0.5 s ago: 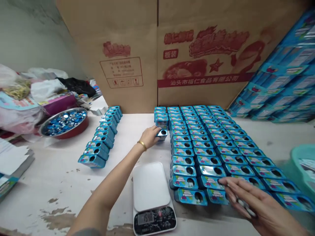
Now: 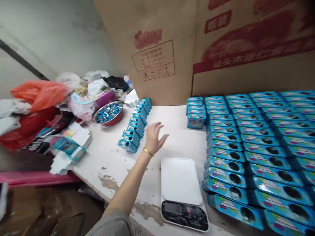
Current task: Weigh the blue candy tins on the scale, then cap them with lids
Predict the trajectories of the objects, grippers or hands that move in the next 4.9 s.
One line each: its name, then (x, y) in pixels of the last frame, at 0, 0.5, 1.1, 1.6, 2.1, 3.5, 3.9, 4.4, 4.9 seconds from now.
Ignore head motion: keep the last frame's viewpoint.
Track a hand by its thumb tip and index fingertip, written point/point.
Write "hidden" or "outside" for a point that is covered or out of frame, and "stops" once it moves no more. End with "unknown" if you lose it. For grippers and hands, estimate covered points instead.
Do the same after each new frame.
blue candy tin: (127, 146) (131, 154) (181, 176) (182, 176) (182, 176) (182, 176) (182, 176) (185, 179) (174, 201)
handful of white candies: hidden hidden outside (240, 232) hidden hidden hidden (199, 218) (195, 215)
left hand: (167, 135)/(163, 126) (138, 156)/(137, 156) (184, 183)/(178, 170) (153, 196)/(151, 187) (152, 195)/(150, 185) (153, 195)/(151, 186) (161, 189)/(160, 176) (180, 185)/(182, 171) (171, 206)/(180, 205)

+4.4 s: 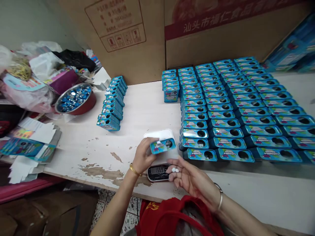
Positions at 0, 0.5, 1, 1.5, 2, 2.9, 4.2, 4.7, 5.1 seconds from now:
blue candy tin: (163, 146) (155, 166) (153, 159) (159, 151) (164, 145) stops
handful of white candies: (175, 170) (172, 170) (170, 169) (179, 169) (192, 185) (194, 182) (194, 186) (196, 195) (197, 202)
left hand: (159, 152)/(160, 141) (152, 170)/(160, 166) (151, 169)/(158, 165) (159, 157)/(157, 146) (147, 136)/(149, 132) (152, 135)/(153, 135) (163, 143)/(164, 141) (199, 193)/(195, 188) (194, 200)/(196, 199)
right hand: (178, 158)/(171, 164) (168, 157)/(165, 162) (168, 158)/(164, 163) (175, 160)/(171, 163) (188, 177)/(185, 179) (191, 175)/(185, 173) (191, 174)/(185, 177) (192, 176)/(191, 178) (194, 193)/(189, 189)

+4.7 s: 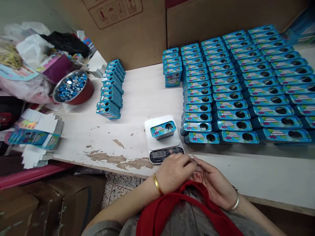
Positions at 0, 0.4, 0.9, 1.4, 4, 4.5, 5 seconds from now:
blue candy tin: (108, 112) (108, 112) (108, 112) (108, 112) (101, 118) (160, 129) (160, 129)
handful of white candies: (194, 173) (195, 179) (192, 174) (197, 174) hidden (198, 179) (194, 174)
left hand: (197, 172)/(193, 167) (191, 178)/(194, 177) (170, 137)/(173, 138) (149, 135)/(149, 134) (109, 119)/(110, 118) (170, 133)/(165, 128) (200, 177)/(198, 172)
right hand: (191, 157)/(189, 159) (192, 172)/(188, 169) (190, 166)/(179, 161) (195, 166)/(188, 163) unknown

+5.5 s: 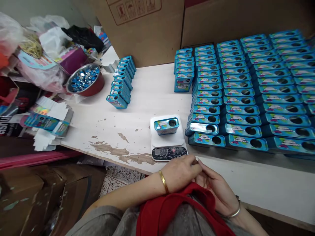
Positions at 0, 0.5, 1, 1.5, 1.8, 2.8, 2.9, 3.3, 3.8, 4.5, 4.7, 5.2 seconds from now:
blue candy tin: (166, 126) (166, 126) (166, 126) (167, 133) (162, 134) (166, 125) stops
handful of white candies: (193, 168) (191, 164) (177, 147) (181, 145) (179, 146) (196, 168) (198, 171) (198, 176) (191, 155) (201, 165) (207, 174) (203, 178)
left hand: (199, 174)/(196, 170) (169, 142)/(172, 132) (172, 143)/(163, 114) (163, 139)/(172, 135) (158, 139)/(167, 135) (189, 171)/(194, 162) (193, 173)/(196, 168) (193, 176)/(193, 172) (185, 153)/(188, 150) (197, 166)/(199, 158) (203, 179)/(199, 175) (201, 180)/(198, 175)
right hand: (195, 163)/(191, 158) (191, 157)/(184, 154) (178, 137)/(171, 138) (182, 134)/(178, 130) (179, 136)/(174, 131) (192, 160)/(187, 152) (194, 163)/(188, 155) (193, 167)/(189, 159) (189, 147)/(185, 140) (198, 153)/(192, 146) (200, 165)/(193, 158) (197, 168)/(194, 166)

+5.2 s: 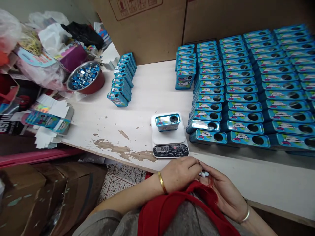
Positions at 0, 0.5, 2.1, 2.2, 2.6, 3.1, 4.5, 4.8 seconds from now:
blue candy tin: (117, 99) (117, 99) (108, 101) (110, 101) (162, 122) (169, 121) stops
handful of white candies: (204, 174) (200, 165) hidden hidden (197, 170) (203, 169) (187, 147) (191, 151)
left hand: (202, 175)/(199, 172) (189, 148)/(194, 145) (114, 104)/(113, 100) (115, 105)/(115, 103) (165, 123)/(160, 119) (201, 168)/(199, 158) (175, 122)/(177, 121) (184, 135)/(188, 129)
right hand: (199, 164)/(195, 162) (196, 158)/(192, 152) unknown

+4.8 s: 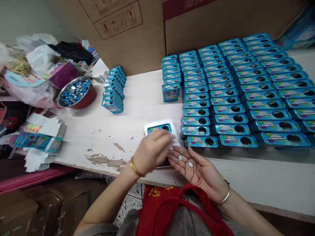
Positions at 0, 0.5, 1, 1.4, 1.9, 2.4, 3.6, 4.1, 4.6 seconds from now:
blue candy tin: (159, 130) (159, 130) (159, 130) (159, 130) (159, 130) (159, 130) (162, 118) (169, 99) (169, 99)
handful of white candies: (186, 161) (191, 172) (197, 183) (190, 173) (191, 173) hidden (194, 171) (196, 169) hidden
left hand: (175, 147)/(179, 140) (202, 186)/(198, 183) (197, 182)/(197, 179) (167, 136)/(171, 130) (171, 146)/(167, 128) (200, 185)/(198, 179) (167, 122)/(166, 111) (157, 97)/(152, 85) (115, 113)/(115, 112)
right hand: (186, 148)/(177, 148) (193, 167)/(184, 166) (190, 167)/(188, 169) (190, 160)/(179, 160) (190, 160)/(180, 160) (199, 162)/(186, 158) (195, 154)/(182, 157) (196, 155)/(183, 155) unknown

